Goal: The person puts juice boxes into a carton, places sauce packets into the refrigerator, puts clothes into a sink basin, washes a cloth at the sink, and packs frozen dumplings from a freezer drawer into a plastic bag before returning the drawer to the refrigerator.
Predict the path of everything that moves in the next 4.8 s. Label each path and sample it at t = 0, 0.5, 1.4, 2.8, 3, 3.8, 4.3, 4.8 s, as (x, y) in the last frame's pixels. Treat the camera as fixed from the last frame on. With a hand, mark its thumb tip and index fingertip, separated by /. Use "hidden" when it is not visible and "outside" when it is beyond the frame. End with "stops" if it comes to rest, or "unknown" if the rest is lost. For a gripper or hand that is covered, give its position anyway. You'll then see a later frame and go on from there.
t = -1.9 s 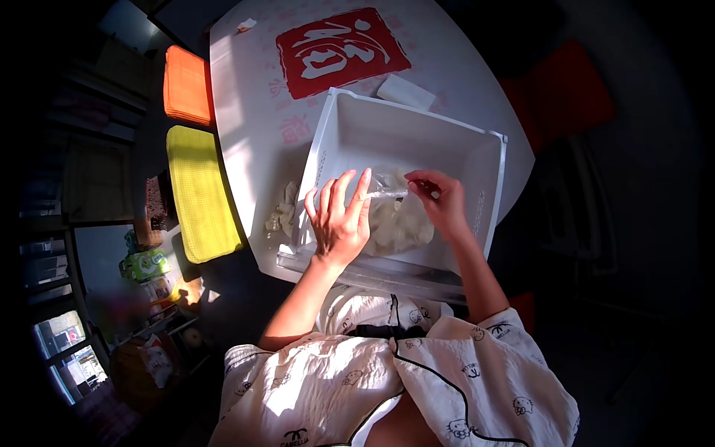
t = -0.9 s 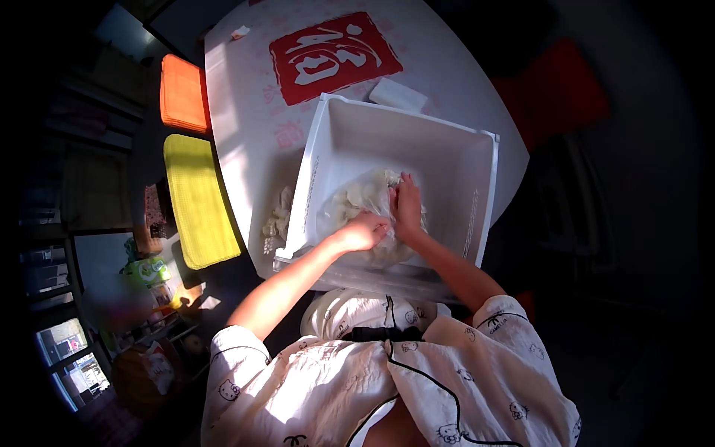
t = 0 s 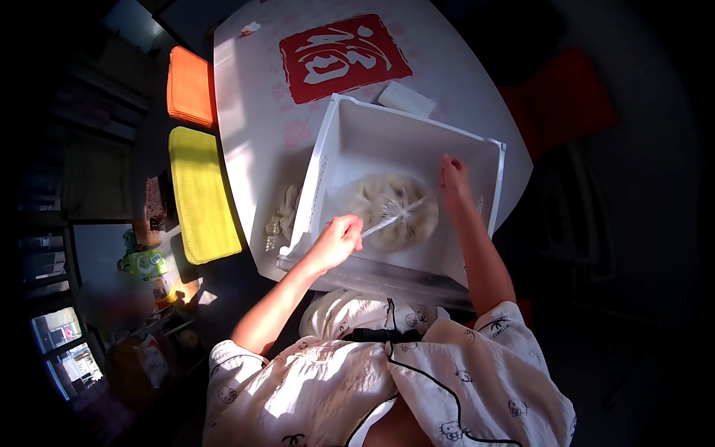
left hand: (362, 220)/(358, 236) (355, 172)/(356, 189) (390, 233)/(389, 199) (388, 206)/(385, 214) (384, 183)/(393, 187) (393, 217)/(386, 217) (390, 214)/(388, 209) (395, 215)/(391, 211)
right hand: (445, 152)/(441, 162) (411, 222)/(418, 209) (401, 234)/(419, 193) (406, 189)/(395, 197) (395, 201)/(393, 213) (390, 181)/(385, 176) (393, 205)/(393, 201) (398, 208)/(398, 213)

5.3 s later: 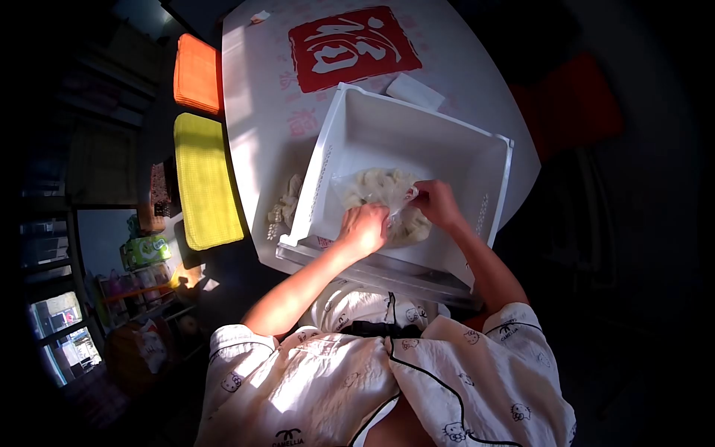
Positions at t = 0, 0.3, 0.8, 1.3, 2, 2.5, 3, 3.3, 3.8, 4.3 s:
clear plastic bag of dumplings: (387, 206) (389, 203) (379, 208) (354, 214) (208, 420) outside outside outside outside outside
white plastic freezer drawer: (403, 189) (403, 189) (402, 194) (379, 209) (194, 405) outside outside outside outside outside
left hand: (385, 219)/(381, 218) (373, 228)/(357, 190) (331, 249)/(299, 259) (344, 294)/(347, 299) outside/(238, 442) outside outside outside outside outside
right hand: (411, 197)/(411, 198) (422, 191)/(420, 171) (471, 243)/(474, 227) (496, 274)/(507, 242) (202, 401)/(187, 376) (206, 436)/(208, 434) outside outside outside outside

